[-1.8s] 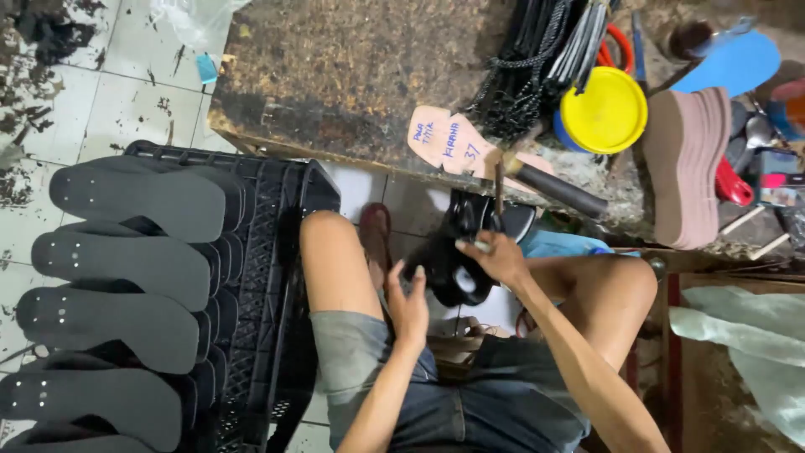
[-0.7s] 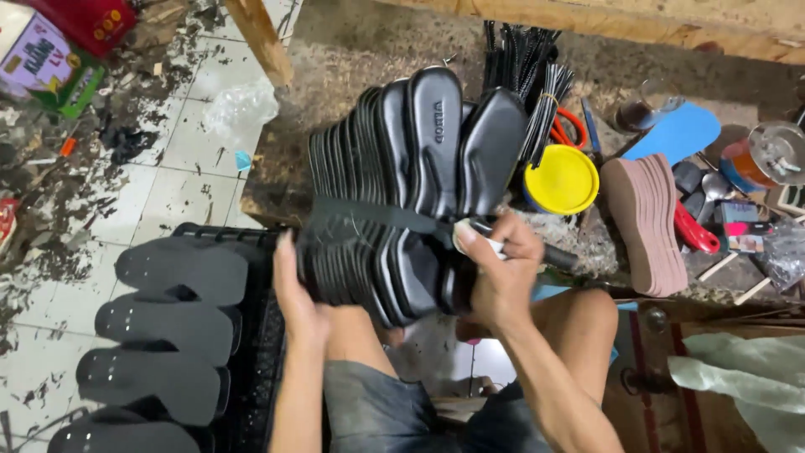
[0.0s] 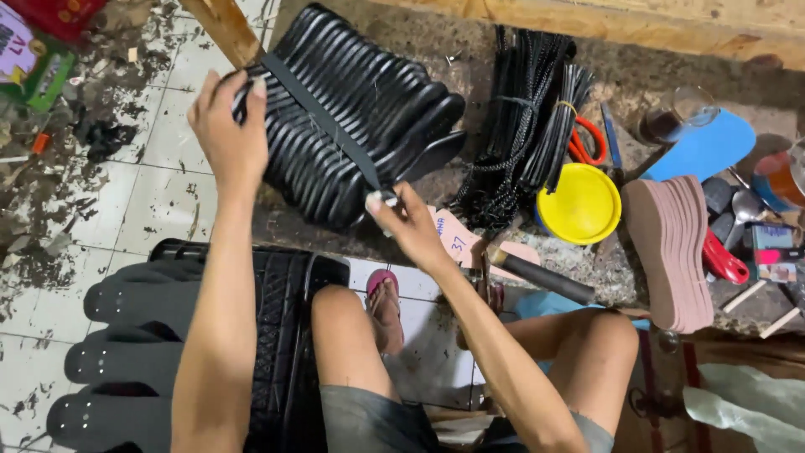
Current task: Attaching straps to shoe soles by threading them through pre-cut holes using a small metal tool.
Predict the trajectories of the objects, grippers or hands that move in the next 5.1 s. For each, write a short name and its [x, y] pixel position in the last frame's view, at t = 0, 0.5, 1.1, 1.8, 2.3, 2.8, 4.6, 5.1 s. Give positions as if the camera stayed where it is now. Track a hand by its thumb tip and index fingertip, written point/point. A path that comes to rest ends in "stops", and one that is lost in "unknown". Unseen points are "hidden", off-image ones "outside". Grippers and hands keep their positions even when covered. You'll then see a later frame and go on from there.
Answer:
bundle of black soles: [352, 120] [325, 114] [319, 124] stops
black and white tie strap: [365, 166] [368, 165] [380, 172] [379, 184] [381, 194] [378, 199] [451, 202] [451, 202]
left hand: [264, 86]/[244, 73] [392, 218]/[380, 184] [381, 214]/[385, 198] [395, 243]/[385, 247] [407, 260]/[402, 261] [479, 362]/[448, 375] unknown
right hand: [373, 208]/[381, 205] [404, 225]/[397, 190] [405, 202]/[405, 195] [410, 233]/[404, 181] [377, 220]/[382, 182] [393, 207]/[391, 202] [641, 436]/[646, 429] [657, 451]/outside

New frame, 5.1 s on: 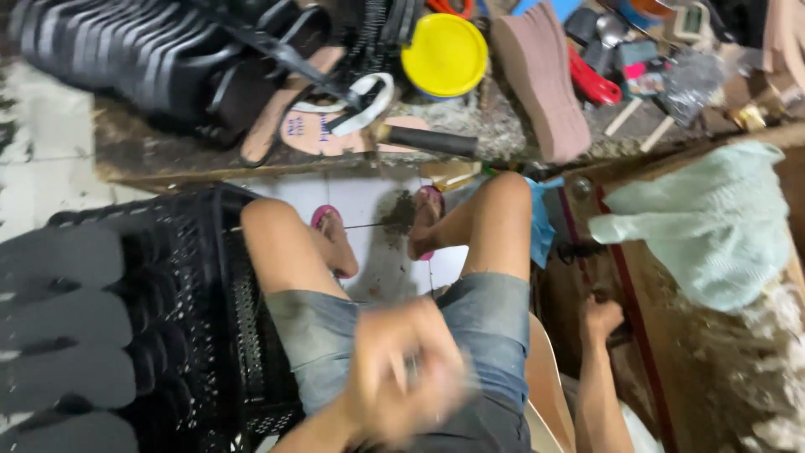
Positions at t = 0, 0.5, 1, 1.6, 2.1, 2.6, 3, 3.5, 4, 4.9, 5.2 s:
black-handled hammer: [421, 140] [421, 140] [402, 131] [435, 120] [515, 142] [612, 53] [585, 65] stops
pink notched sole template: [342, 131] [342, 131] [342, 131] [342, 131] [342, 131] [342, 131] [342, 131] [331, 141] [372, 201] [379, 281] [385, 293]
thin metal tool: hidden [542, 249] hidden hidden hidden hidden hidden hidden [438, 198] [453, 263] [458, 282]
black sole with tan underside: hidden hidden hidden hidden hidden hidden hidden [226, 79] [218, 149] [329, 268] [350, 267]
left hand: [438, 296]/[437, 315] [299, 152]/[289, 145] [382, 146]/[366, 142] [414, 120]/[391, 110] [385, 153]/[392, 141] [366, 181]/[365, 177] [263, 139]/[250, 139] [224, 107]/[189, 100] [250, 202]/[204, 195] [350, 278]/[328, 267] [357, 292]/[337, 275]
right hand: [591, 297]/[597, 305] [520, 272]/[525, 270] [409, 144]/[409, 118] [453, 128]/[465, 96] [523, 156]/[541, 135] [611, 70]/[635, 82] [476, 124]/[469, 134] [382, 168]/[367, 128] [419, 251]/[417, 206] [424, 324]/[433, 276] [433, 331]/[441, 284]

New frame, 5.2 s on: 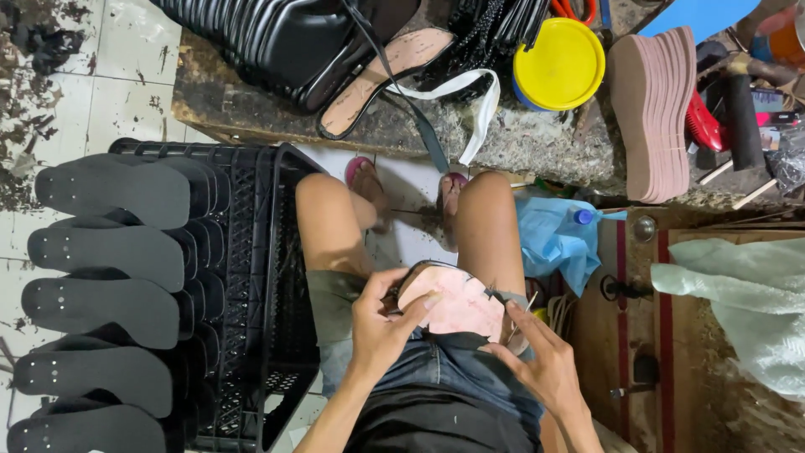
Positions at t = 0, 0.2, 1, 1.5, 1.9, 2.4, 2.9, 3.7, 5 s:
pink notched sole template: [455, 305] [455, 307] [458, 304] [459, 306] [464, 317] [467, 320] [497, 297] [535, 256] [461, 267]
thin metal tool: [526, 308] [526, 311] [526, 312] [546, 307] [551, 300] [551, 302] [561, 325] [513, 329] [534, 302]
black sole with tan underside: [421, 268] [422, 273] [477, 280] [458, 279] [461, 296] [463, 303] [516, 284] [551, 281] [468, 250]
left hand: [433, 300]/[411, 275] [433, 304]/[415, 285] [418, 291]/[404, 279] [427, 306]/[410, 296] [430, 322]/[416, 314] [429, 326]/[416, 315] [443, 297]/[424, 287] [484, 238]/[457, 235] [413, 257]/[390, 236]
right hand: [487, 350]/[508, 306] [488, 348]/[509, 308] [485, 359]/[513, 298] [508, 302]/[498, 288] [506, 301]/[507, 301] [505, 304]/[511, 307] [511, 312]/[515, 310] [498, 286]/[497, 296] [494, 304]/[514, 270]

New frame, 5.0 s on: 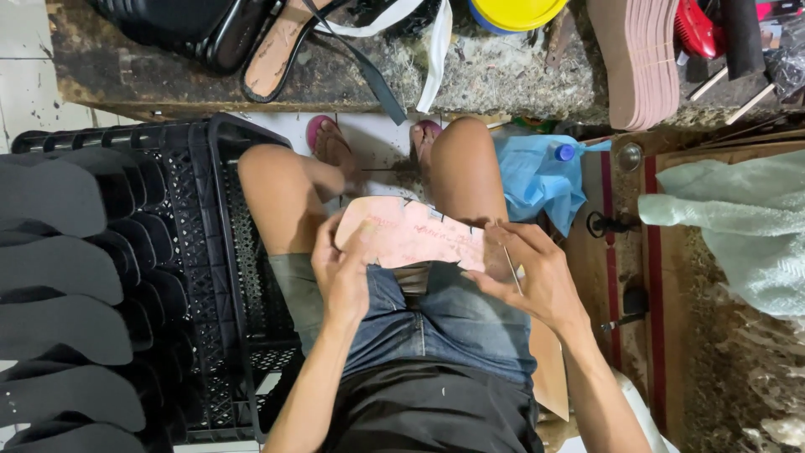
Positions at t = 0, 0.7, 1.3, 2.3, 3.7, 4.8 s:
pink notched sole template: [428, 237] [365, 301] [374, 327] [415, 220] [397, 310] [370, 261]
thin metal tool: [511, 267] [548, 305] [542, 300] [477, 302] [550, 309] [527, 298]
black sole with tan underside: [434, 216] [366, 268] [368, 301] [403, 250] [391, 286] [377, 227]
left hand: [373, 232]/[346, 211] [413, 311]/[396, 285] [419, 320]/[419, 310] [448, 213]/[398, 197] [457, 316]/[446, 310] [393, 268]/[367, 242]
right hand: [468, 273]/[486, 233] [485, 293]/[485, 285] [480, 304]/[491, 300] [464, 259]/[459, 270] [481, 305]/[497, 307] [469, 322]/[483, 259]

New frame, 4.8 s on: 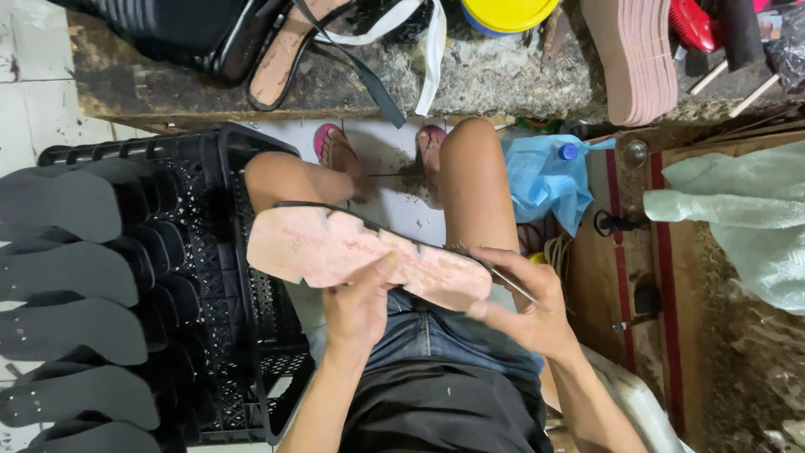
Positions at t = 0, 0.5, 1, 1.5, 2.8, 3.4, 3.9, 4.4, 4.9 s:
pink notched sole template: [365, 257] [371, 284] [367, 307] [368, 305] outside outside outside outside [389, 0]
thin metal tool: [516, 288] [523, 298] [526, 298] [524, 290] [477, 49] [502, 12] outside hidden hidden
black sole with tan underside: [371, 224] [377, 257] [361, 283] [365, 282] outside outside outside outside outside
left hand: [390, 265]/[364, 241] [369, 283]/[327, 240] [402, 310]/[409, 287] [404, 310]/[422, 286] [459, 266]/[455, 269] [452, 282]/[449, 281] [514, 249]/[501, 246] [407, 149]/[405, 151] [207, 14]/outside
right hand: [459, 312]/[473, 251] [467, 296]/[473, 270] [457, 301]/[469, 295] [453, 296]/[467, 291] [435, 65]/outside [454, 25]/outside outside outside [422, 100]/[451, 52]

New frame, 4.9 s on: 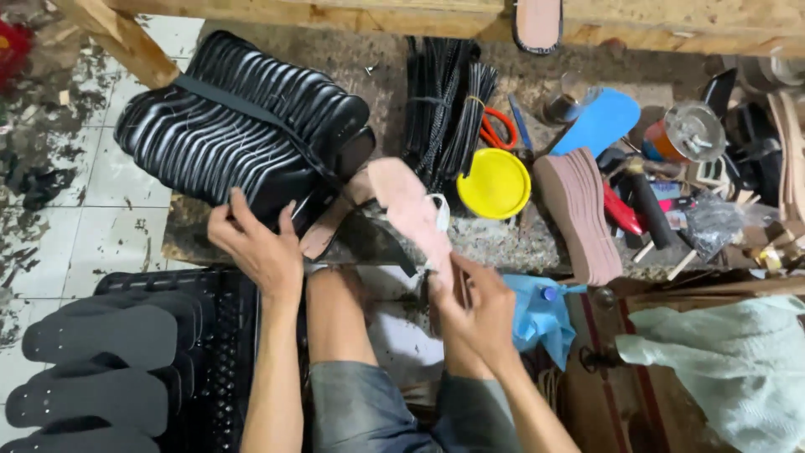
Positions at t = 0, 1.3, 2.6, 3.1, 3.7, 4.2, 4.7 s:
pink notched sole template: [415, 216] [428, 351] [419, 360] [419, 377] [422, 379] [463, 330] [488, 315]
thin metal tool: hidden [493, 376] [487, 384] [495, 346] [492, 346] [493, 400] [471, 394]
black sole with tan underside: [279, 201] [403, 319] [406, 332] [412, 358] [415, 363] [462, 310] [510, 339]
left hand: [287, 208]/[243, 189] [376, 340]/[367, 321] [389, 365]/[373, 352] [395, 389]/[379, 375] [396, 394]/[381, 380] [419, 333]/[398, 323] [437, 308]/[416, 304]
right hand: [435, 278]/[455, 248] [467, 380]/[468, 349] [462, 391]/[471, 355] [455, 353]/[457, 353] [454, 356]/[460, 356] [442, 370]/[448, 372] [458, 352]/[452, 361]

